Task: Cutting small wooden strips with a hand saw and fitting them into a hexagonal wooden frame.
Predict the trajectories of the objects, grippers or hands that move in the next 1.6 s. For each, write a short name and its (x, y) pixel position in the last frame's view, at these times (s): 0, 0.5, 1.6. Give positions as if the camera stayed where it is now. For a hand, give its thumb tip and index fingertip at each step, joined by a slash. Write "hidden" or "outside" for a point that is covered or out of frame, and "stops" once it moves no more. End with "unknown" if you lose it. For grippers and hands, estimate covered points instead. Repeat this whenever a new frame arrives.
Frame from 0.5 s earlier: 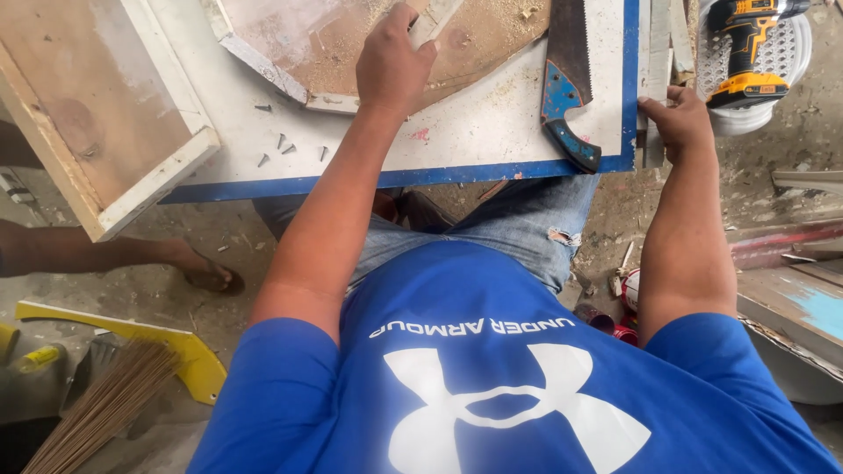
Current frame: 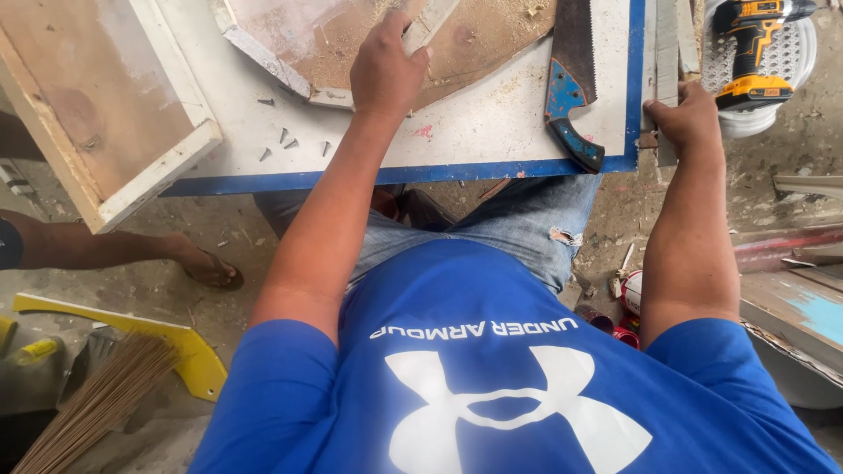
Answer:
short white wooden strip: (429, 22) (444, 17) outside
pair of long white wooden strips: (669, 63) (675, 66) (525, 80)
left hand: (424, 50)/(410, 30) (432, 51)/(420, 36) (402, 17)/(383, 8)
right hand: (647, 106)/(658, 98) (638, 108)/(662, 101) (515, 158)/(520, 130)

